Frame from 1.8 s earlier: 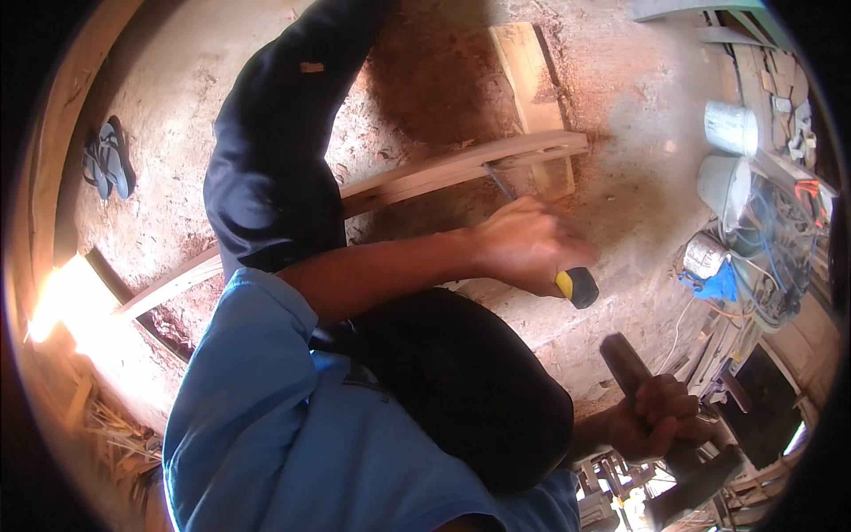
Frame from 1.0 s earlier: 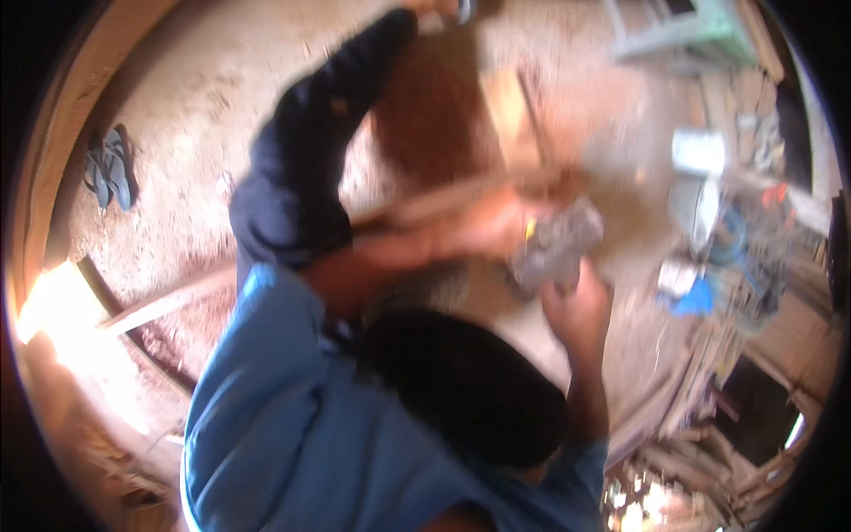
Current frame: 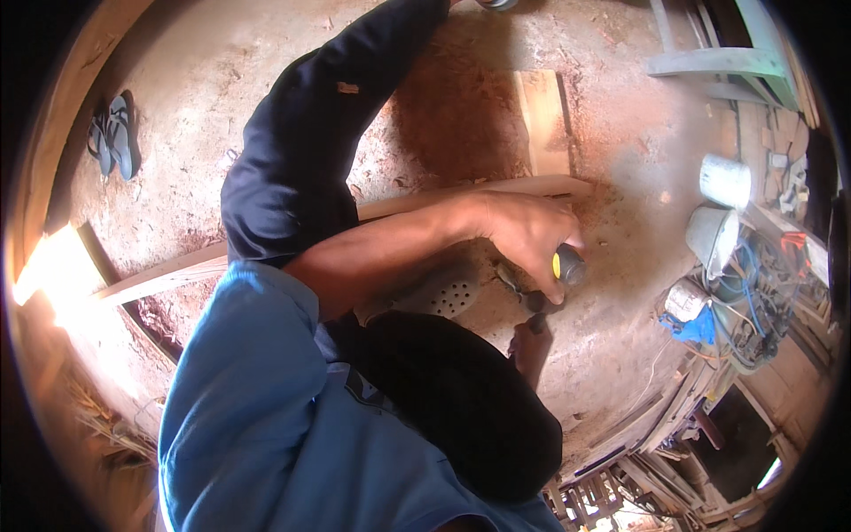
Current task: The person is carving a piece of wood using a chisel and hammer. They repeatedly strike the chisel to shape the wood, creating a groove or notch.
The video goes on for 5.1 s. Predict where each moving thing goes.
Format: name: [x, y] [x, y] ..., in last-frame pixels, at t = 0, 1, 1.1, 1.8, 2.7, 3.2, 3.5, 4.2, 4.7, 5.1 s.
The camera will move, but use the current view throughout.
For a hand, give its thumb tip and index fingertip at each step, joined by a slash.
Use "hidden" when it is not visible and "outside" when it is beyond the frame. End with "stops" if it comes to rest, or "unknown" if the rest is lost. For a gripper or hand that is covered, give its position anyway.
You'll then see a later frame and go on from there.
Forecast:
narrow chisel with black and yellow handle: [558, 257] [552, 265] [554, 240] [583, 177] [568, 217] [565, 219] [570, 230] [561, 231] [551, 236] [563, 234]
short-handled sledge hammer: [537, 314] [468, 327] [470, 327] [515, 315] [687, 299] [608, 250] [764, 483] [749, 489] [564, 294] [478, 326]
left hand: [557, 297]/[558, 269] [584, 265]/[571, 255] [604, 255]/[588, 235] [617, 210]/[593, 201] [567, 263]/[571, 242] [576, 255]/[585, 233] [562, 270]/[570, 252] [555, 267]/[560, 247] [581, 251]/[566, 226] [560, 270]/[556, 253]
right hand: [519, 325]/[524, 326] [455, 346]/[462, 345] [455, 344]/[461, 342] [492, 333]/[496, 333] [644, 319]/[656, 297] [597, 273]/[604, 248] unknown

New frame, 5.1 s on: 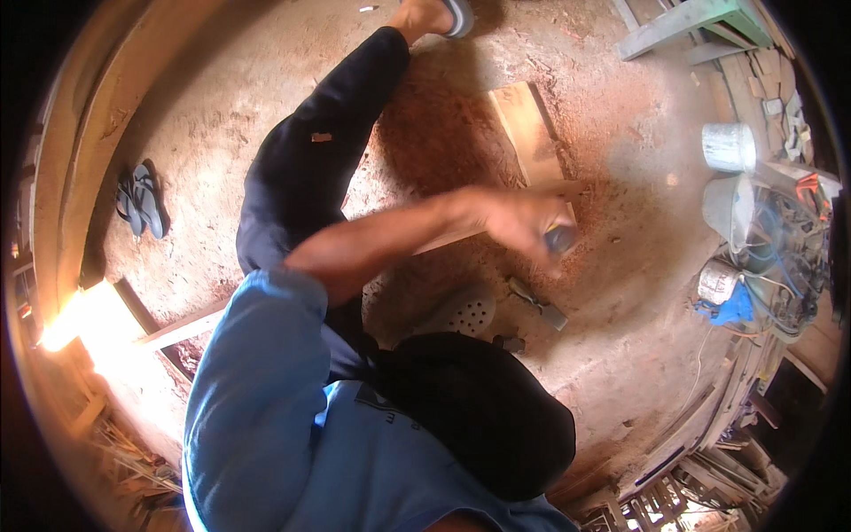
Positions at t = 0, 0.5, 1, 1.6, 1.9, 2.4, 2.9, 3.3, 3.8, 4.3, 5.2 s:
narrow chisel with black and yellow handle: [553, 235] [607, 115] [579, 142] [554, 137] [548, 138] [636, 162] [643, 155] [657, 162] [614, 148] [609, 142] [628, 180]
short-handled sledge hammer: [508, 344] [494, 351] [495, 352] [496, 353] [497, 353] [492, 350] [487, 350] [485, 351] [484, 353] [482, 355] [761, 242]
left hand: [556, 270]/[550, 255] [649, 30]/[629, 56] [620, 166]/[599, 154] [600, 156]/[576, 149] [591, 153]/[570, 146] [669, 185]/[666, 112] [665, 160]/[661, 125] [680, 170]/[665, 133] [639, 125]/[619, 107] [629, 119]/[618, 108] [649, 210]/[640, 192]
right hand: [500, 367]/[506, 366] [488, 371]/[490, 366] [492, 373]/[492, 367] [492, 373]/[492, 364] [492, 373]/[493, 364] [488, 370]/[491, 366] [486, 370]/[488, 365] [485, 374]/[485, 363] [483, 375]/[483, 365] [479, 377]/[484, 372] [733, 256]/[747, 240]

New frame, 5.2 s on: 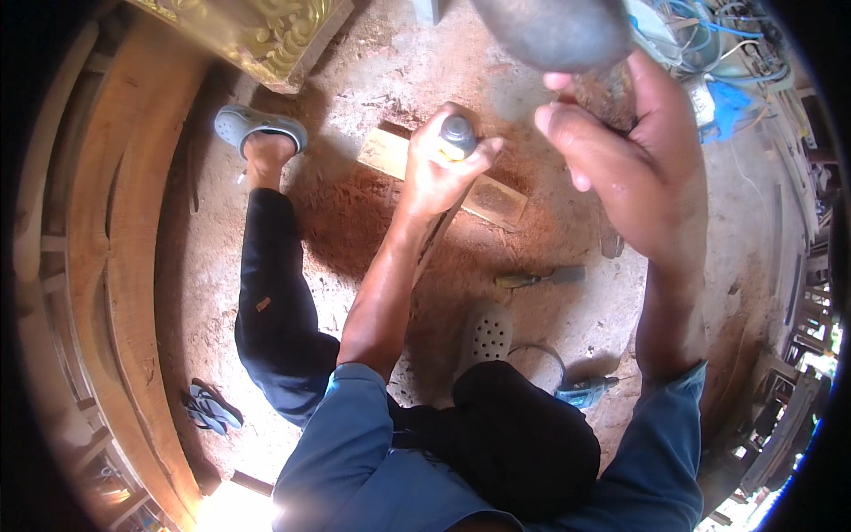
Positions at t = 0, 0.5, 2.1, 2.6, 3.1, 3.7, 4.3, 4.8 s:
narrow chisel with black and yellow handle: [456, 144] [460, 125] [479, 152] [486, 144] [488, 144] [491, 154] [482, 169] [481, 139]
short-handled sledge hammer: [572, 53] [531, 119] [738, 62] [521, 129] hidden [572, 246] [566, 243] [568, 254]
left hand: [501, 144]/[478, 140] [499, 138]/[488, 129] [511, 162]/[505, 147] [519, 160]/[515, 141] [518, 164]/[506, 153] [522, 174]/[504, 170] [526, 166]/[493, 164] [544, 122]/[491, 116]
right hand: [553, 113]/[557, 74] [553, 171]/[550, 146] [693, 113]/[699, 99] [563, 130]/[563, 108] outside [568, 269]/[577, 265] [567, 265]/[573, 259] [569, 277]/[577, 271]

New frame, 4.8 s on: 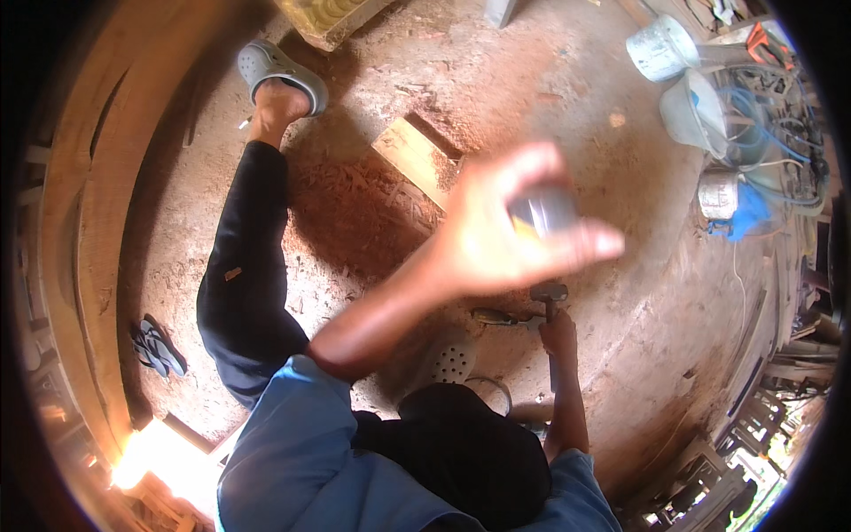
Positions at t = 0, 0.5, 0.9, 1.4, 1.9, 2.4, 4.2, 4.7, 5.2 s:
narrow chisel with black and yellow handle: [535, 217] [572, 306] [575, 290] [576, 283] [571, 279] [567, 268] [564, 175] [544, 186] [530, 193]
short-handled sledge hammer: [549, 301] [548, 377] [575, 353] [642, 341] [623, 329] [605, 293] hidden [606, 265] [559, 294]
left hand: [609, 230]/[556, 195] [584, 348]/[580, 317] [581, 333]/[587, 298] [585, 320]/[581, 291] [577, 309]/[571, 293] [561, 292]/[567, 277] [549, 237]/[548, 213] [545, 206]/[528, 195] [532, 253]/[525, 234]
right hand: [544, 324]/[552, 319] [548, 327]/[548, 331] [560, 351]/[565, 349] [608, 357]/[616, 354] [602, 345]/[613, 335] [593, 323]/[604, 310] unknown

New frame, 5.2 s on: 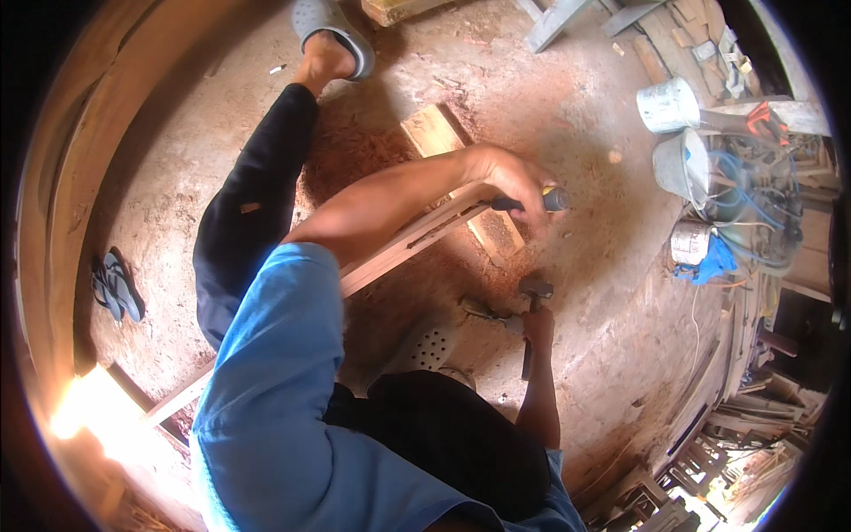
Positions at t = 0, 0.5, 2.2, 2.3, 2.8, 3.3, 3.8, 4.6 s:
narrow chisel with black and yellow handle: [528, 202] [535, 70] [558, 274] stops
wide chisel with worn yellowish handle: [495, 315] [495, 315] [534, 312] [535, 314] [567, 311] [495, 142] [506, 173] [527, 194]
left hand: [546, 241]/[539, 226] [665, 67]/[615, 71] [490, 337]/[489, 299] [511, 345]/[513, 309] [593, 357]/[598, 311] [537, 108]/[531, 124] [547, 144]/[535, 154] [572, 220]/[573, 157]
right hand: [527, 312]/[530, 315] [517, 311]/[525, 313] [511, 332]/[515, 319] [511, 338]/[514, 324] [534, 326]/[541, 321] [510, 313]/[518, 313] stops

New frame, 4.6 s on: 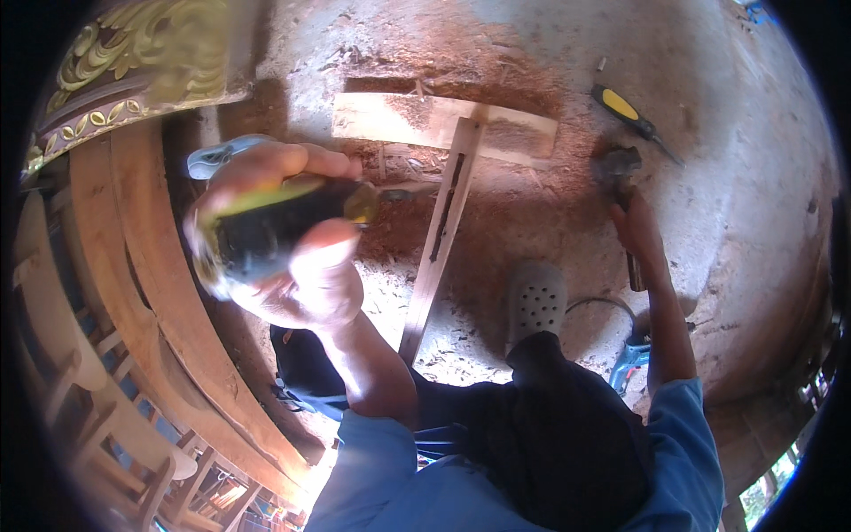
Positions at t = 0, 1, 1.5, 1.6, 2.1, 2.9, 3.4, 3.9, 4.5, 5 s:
short-handled sledge hammer: [621, 181] [620, 181] [621, 182] [621, 182] [620, 181] [620, 180] [620, 180] [620, 179] [267, 116] hidden
wide chisel with worn yellowish handle: [319, 215] [352, 201] [354, 202] [354, 202] [356, 202] [357, 204] [367, 201] [368, 183] [373, 177] hidden
left hand: [325, 248]/[248, 152] [308, 170]/[286, 181] [314, 167]/[292, 178] [316, 168]/[293, 179] [319, 169]/[295, 179] [321, 167]/[298, 177] [323, 159]/[333, 167] [377, 120]/[351, 131] [374, 118]/[367, 127] [397, 130]/[374, 109]
right hand: [614, 205]/[626, 189] [616, 203]/[627, 193] [615, 203]/[626, 194] [616, 204]/[626, 195] [614, 203]/[624, 198] [616, 204]/[626, 193] [614, 201]/[627, 191] [614, 195]/[627, 181] [408, 233]/[412, 104] [389, 324]/[325, 231]

